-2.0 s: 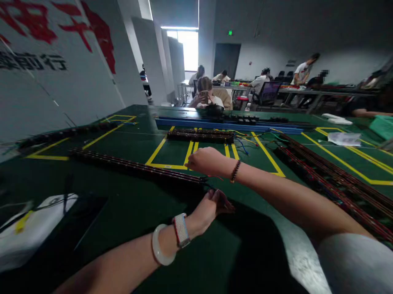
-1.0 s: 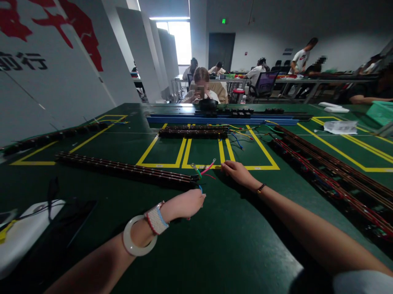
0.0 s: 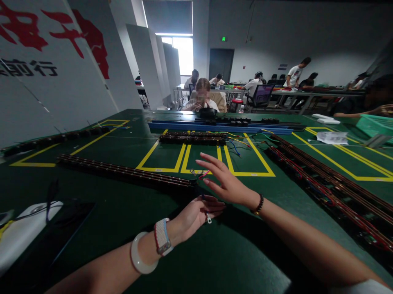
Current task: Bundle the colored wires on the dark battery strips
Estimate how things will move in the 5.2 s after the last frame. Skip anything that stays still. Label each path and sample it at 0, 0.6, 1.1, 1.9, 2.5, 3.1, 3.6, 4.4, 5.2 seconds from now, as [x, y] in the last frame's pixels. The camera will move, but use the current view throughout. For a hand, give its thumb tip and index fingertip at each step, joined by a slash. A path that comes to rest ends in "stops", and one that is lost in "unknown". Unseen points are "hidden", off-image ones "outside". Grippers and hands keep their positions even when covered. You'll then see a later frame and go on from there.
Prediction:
left hand: [212, 205]/[217, 198] [210, 198]/[218, 198] [204, 186]/[215, 190] [212, 194]/[216, 196] [210, 197]/[214, 194] [209, 193]/[214, 187] [207, 189]/[212, 182] [207, 189]/[215, 186] [209, 190]/[212, 193]
right hand: [208, 181]/[198, 163] [204, 180]/[195, 183] [223, 204]/[207, 173] [217, 182]/[205, 174] [210, 198]/[210, 194] [205, 208]/[209, 206] [202, 204]/[204, 208] [208, 198]/[209, 198] [215, 197]/[210, 196]

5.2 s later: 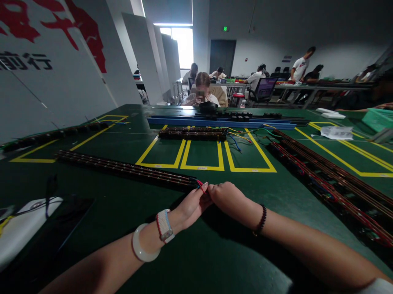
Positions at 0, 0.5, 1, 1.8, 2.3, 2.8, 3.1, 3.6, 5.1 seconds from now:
short dark battery strip with colored wires: [128, 169] [127, 169] [128, 170] [126, 169] [124, 169] [123, 168] stops
left hand: [209, 186]/[212, 189] [209, 186]/[213, 188] [209, 184]/[215, 189] [208, 187]/[214, 191] [209, 187]/[211, 192] [209, 185]/[213, 191] [210, 186]/[213, 193] [210, 188]/[213, 193] [213, 191]/[213, 201]
right hand: [215, 193]/[210, 192] [213, 194]/[209, 191] [218, 191]/[228, 191] [216, 177]/[225, 184] [198, 154]/[207, 160] [219, 166]/[228, 176] [214, 202]/[224, 206] [206, 176]/[217, 184] [225, 180]/[224, 184]

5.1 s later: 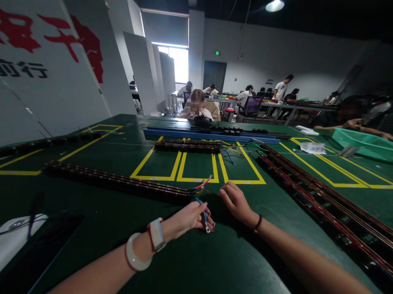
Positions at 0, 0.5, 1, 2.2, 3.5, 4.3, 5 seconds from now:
short dark battery strip with colored wires: [120, 182] [115, 185] [124, 185] [133, 172] [182, 158] [175, 156] [177, 152]
long dark battery strip with colored wires: [319, 180] [319, 180] [319, 180] [319, 180] hidden [330, 189] [348, 195]
left hand: [210, 203]/[210, 213] [210, 207]/[211, 209] [210, 206]/[217, 210] [205, 195]/[215, 196] [187, 165]/[181, 150] [186, 160]/[188, 148] [185, 154]/[183, 141]
right hand: [221, 192]/[220, 196] [206, 189]/[198, 179] [208, 194]/[207, 188] [205, 208]/[208, 204] [254, 149]/[254, 146] [316, 184]/[330, 192] [331, 185]/[340, 189]

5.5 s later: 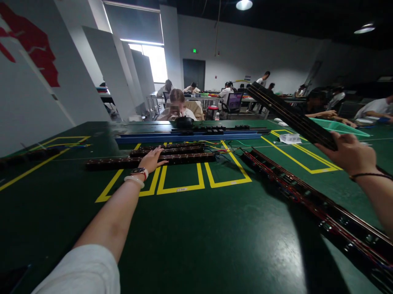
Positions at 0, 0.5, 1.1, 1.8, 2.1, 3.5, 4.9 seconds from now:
long dark battery strip with colored wires: [341, 148] [247, 139] [151, 204] [130, 217] [122, 218] [72, 231] [21, 254]
left hand: [168, 161]/[164, 149] [174, 165]/[165, 161] outside [180, 292]/[176, 288] [172, 225]/[171, 204] [123, 222]/[121, 210] [194, 218]/[208, 222]
right hand: [318, 145]/[333, 132] [228, 143]/[231, 131] [100, 218]/[125, 202] [119, 211]/[123, 190] unknown

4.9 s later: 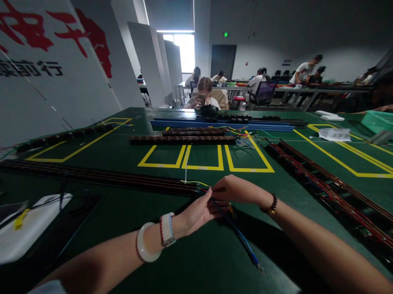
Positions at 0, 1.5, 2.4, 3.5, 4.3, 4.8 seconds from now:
long dark battery strip with colored wires: [104, 177] [108, 176] [108, 177] [104, 176] [94, 176] [101, 177]
left hand: [212, 189]/[225, 196] [218, 195]/[221, 199] [215, 194]/[216, 201] [213, 193]/[218, 199] [212, 193]/[216, 202] [213, 192]/[214, 202]
right hand: [215, 194]/[222, 200] [214, 203]/[227, 211] [217, 174]/[222, 175] [220, 175]/[224, 174] [181, 177]/[187, 180] [219, 184]/[220, 186]

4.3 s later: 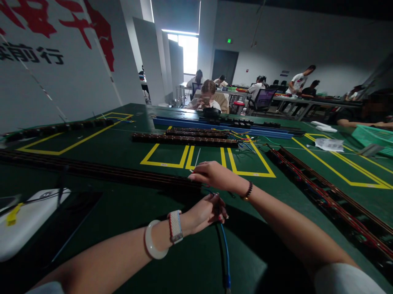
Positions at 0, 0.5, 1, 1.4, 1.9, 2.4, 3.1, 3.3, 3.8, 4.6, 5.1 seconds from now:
long dark battery strip with colored wires: [106, 171] [110, 172] [115, 171] [116, 170] [117, 170] [116, 170] [118, 169] [119, 170] [122, 170] [119, 171] [117, 172]
left hand: [219, 195]/[223, 204] [220, 194]/[221, 203] [220, 198]/[212, 207] [223, 194]/[213, 212] [219, 203]/[220, 207] [223, 198]/[222, 206] [221, 190]/[223, 200] [222, 188]/[229, 196] [220, 191]/[225, 195] [222, 188]/[224, 191] [218, 188]/[222, 197]
right hand: [191, 177]/[196, 180] [225, 186]/[224, 188] [224, 183]/[223, 185] [227, 178]/[224, 181] [220, 179]/[210, 182] [221, 193]/[219, 182] [218, 198]/[223, 203] [220, 196]/[224, 201] [223, 196]/[226, 199] [223, 203]/[228, 208] [227, 177]/[228, 178]

